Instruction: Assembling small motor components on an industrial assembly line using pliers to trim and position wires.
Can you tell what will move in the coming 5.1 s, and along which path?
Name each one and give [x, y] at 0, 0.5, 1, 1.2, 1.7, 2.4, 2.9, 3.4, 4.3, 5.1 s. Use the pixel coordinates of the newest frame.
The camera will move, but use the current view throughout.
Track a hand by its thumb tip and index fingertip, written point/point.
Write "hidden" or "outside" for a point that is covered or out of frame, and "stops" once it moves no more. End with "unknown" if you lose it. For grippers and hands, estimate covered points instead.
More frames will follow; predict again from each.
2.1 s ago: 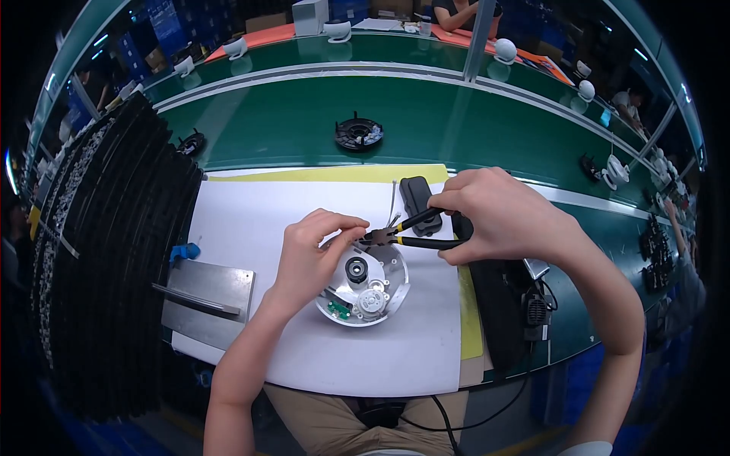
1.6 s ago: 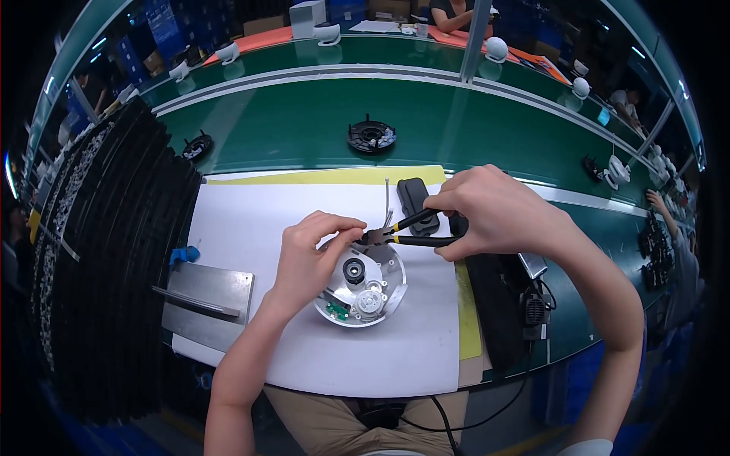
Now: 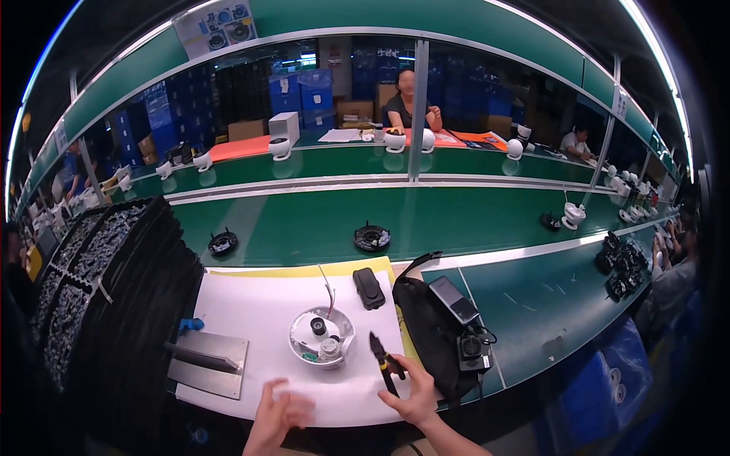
black and yellow cutting pliers: [383, 361] [401, 342] [385, 348] [380, 349] [368, 334] [347, 357] [355, 345] [312, 302] [285, 294] [287, 293]
white round motor housing with wires: [322, 336] [323, 324] [316, 221] [323, 219] [346, 225] stops
left hand: [287, 393]/[298, 386] [303, 334]/[315, 329] [306, 223]/[313, 226] [312, 219]/[320, 222] [283, 267]/[291, 266] [237, 416]/[274, 418] [325, 315]/[313, 300] [289, 290]/[298, 292] [302, 297]/[293, 311] [304, 296]/[301, 303]
right hand: [381, 391]/[395, 357] [390, 374]/[394, 355] [375, 381]/[390, 357] [371, 385]/[388, 359] [371, 366]/[391, 337] unknown

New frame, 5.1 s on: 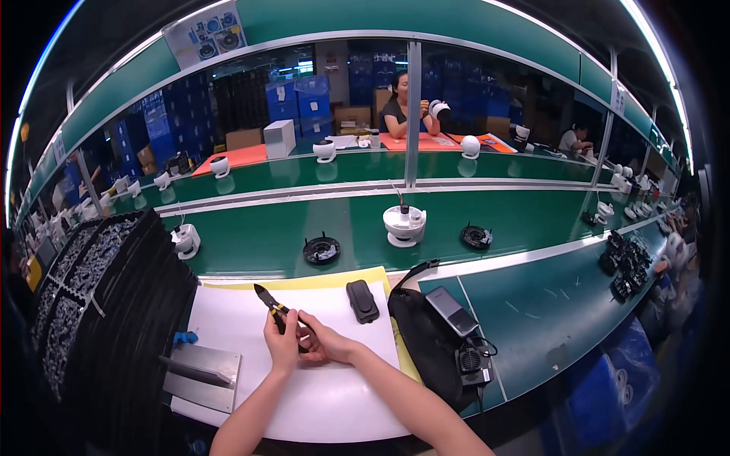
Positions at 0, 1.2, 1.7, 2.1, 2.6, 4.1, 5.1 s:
black and yellow cutting pliers: [276, 308] [270, 296] [269, 296] [280, 297] [304, 280] [333, 273] [292, 321]
white round motor housing with wires: [185, 239] [185, 239] [185, 239] [185, 239] [185, 239] [255, 251] [301, 361]
left hand: [293, 311]/[291, 318] [264, 299]/[286, 302] [265, 299]/[286, 300] [274, 302]/[291, 299] [262, 292]/[275, 291] [253, 262]/[260, 257] [263, 358]/[262, 350]
right hand: [302, 312]/[296, 337] [285, 334]/[299, 317] [282, 331]/[296, 323] [281, 338]/[293, 310] [316, 304]/[292, 300] [328, 287]/[317, 289] [344, 332]/[328, 295]

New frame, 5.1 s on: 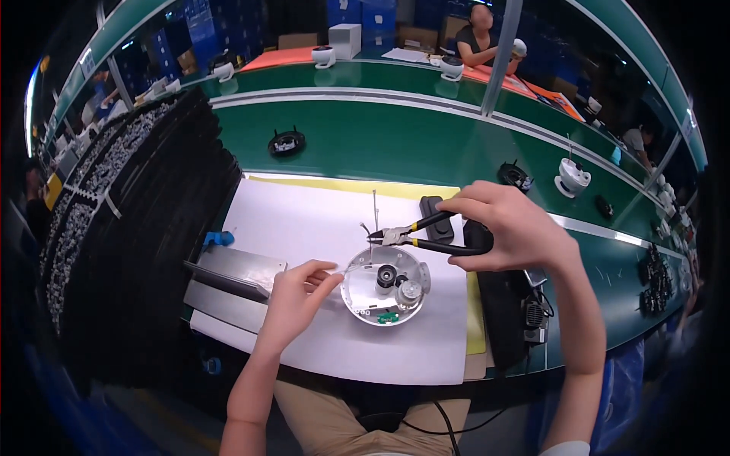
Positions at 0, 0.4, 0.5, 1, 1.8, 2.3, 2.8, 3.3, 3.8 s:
black and yellow cutting pliers: [413, 235] [397, 243] [399, 244] [398, 249] [394, 249] stops
left hand: [333, 278]/[330, 267] [339, 263]/[338, 263] [342, 266]/[340, 266] [347, 270]/[347, 267] unknown
right hand: [462, 258]/[452, 207] [452, 247]/[422, 210] [453, 250]/[423, 212] [453, 253]/[422, 218] [443, 252]/[424, 221] [448, 254]/[419, 220] [449, 254]/[417, 220] [439, 253]/[424, 220] [445, 252]/[416, 220]

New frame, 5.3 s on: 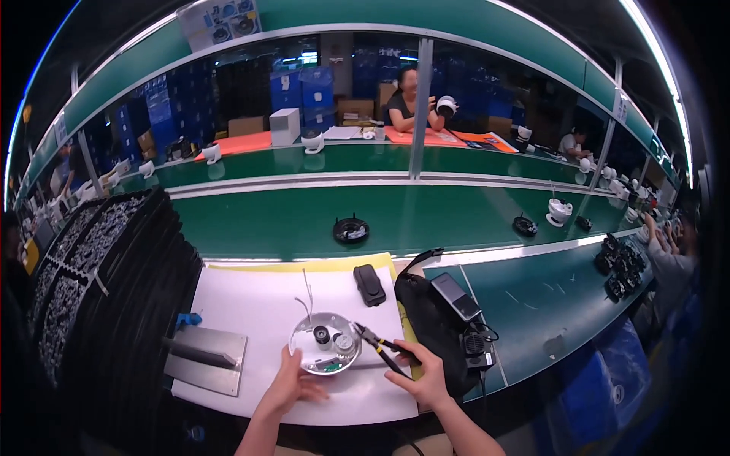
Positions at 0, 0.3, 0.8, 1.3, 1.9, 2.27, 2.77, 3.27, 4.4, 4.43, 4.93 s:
black and yellow cutting pliers: [380, 345] [385, 337] [383, 342] [375, 347] [384, 332] [322, 273] [318, 284] [308, 292] [302, 299] stops
white round motor housing with wires: [325, 343] [322, 310] [331, 229] [345, 216] [442, 222] stops
left hand: [297, 350]/[314, 355] [308, 310]/[310, 301] [305, 224]/[327, 231] [318, 206]/[328, 223] [315, 294]/[330, 302] [301, 291]/[326, 291] [302, 299]/[314, 299] [306, 301]/[320, 299] stops
right hand: [388, 374]/[399, 344] [394, 368]/[403, 336] [393, 373]/[408, 343] [386, 374]/[401, 343] [391, 364]/[406, 335] [338, 293]/[318, 296] [326, 295]/[309, 303] [321, 297]/[308, 311] [318, 299]/[301, 321] stops

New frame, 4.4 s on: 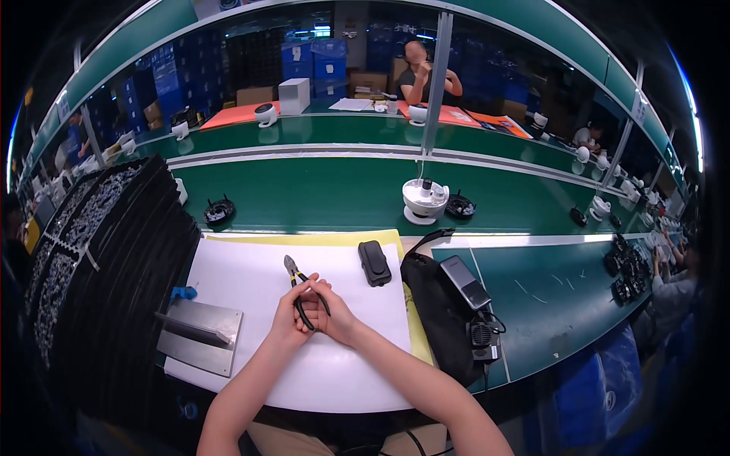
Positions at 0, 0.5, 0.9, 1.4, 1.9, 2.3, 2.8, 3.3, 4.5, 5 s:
black and yellow cutting pliers: [298, 278] [296, 280] [297, 280] [297, 278] [297, 278] [297, 279] [304, 271] [330, 260] stops
white round motor housing with wires: [180, 190] [180, 190] [180, 190] [180, 190] [180, 190] [180, 190] [180, 190] [180, 190] [240, 187] [248, 184]
left hand: [306, 282]/[316, 276] [305, 285]/[314, 277] [306, 285]/[315, 277] [306, 285]/[316, 278] [307, 285]/[320, 290] [308, 282]/[304, 297] [307, 282]/[307, 294] [267, 264]/[275, 259] [237, 193]/[239, 207] [249, 193]/[246, 196]
right hand: [314, 280]/[298, 299] [311, 283]/[297, 297] [315, 279]/[299, 294] [314, 281]/[295, 303] [318, 275]/[297, 303] [318, 276]/[295, 300] [324, 275]/[298, 297] [333, 268]/[311, 278] stops

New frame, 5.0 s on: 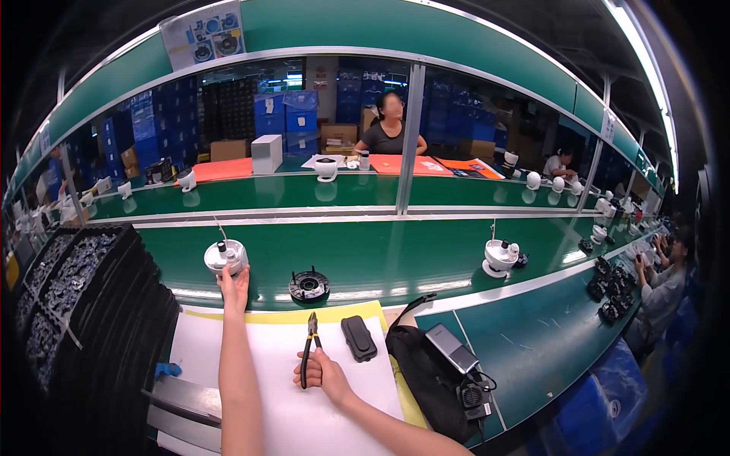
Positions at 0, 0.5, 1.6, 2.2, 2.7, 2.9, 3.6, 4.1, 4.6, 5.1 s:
black and yellow cutting pliers: [313, 336] [311, 335] [366, 352] [333, 370] [328, 369] [327, 370] [323, 371] [320, 371] [367, 365] [343, 413]
white round motor housing with wires: [226, 259] [237, 259] [307, 407] [304, 401] stops
left hand: [226, 264]/[223, 265] [237, 265]/[234, 263] [313, 432]/[292, 414] [277, 384]/[276, 381] [282, 386]/[284, 381] [283, 387]/[286, 382] [282, 386]/[286, 381] [280, 386]/[283, 381] outside outside
right hand: [319, 350]/[298, 358] [319, 348]/[297, 356] [385, 387]/[386, 352] [374, 379]/[356, 345] [371, 375]/[346, 342] [369, 376]/[346, 344] [366, 373]/[342, 345] [365, 374]/[341, 347] [403, 382]/[391, 343] [362, 438]/[362, 407]

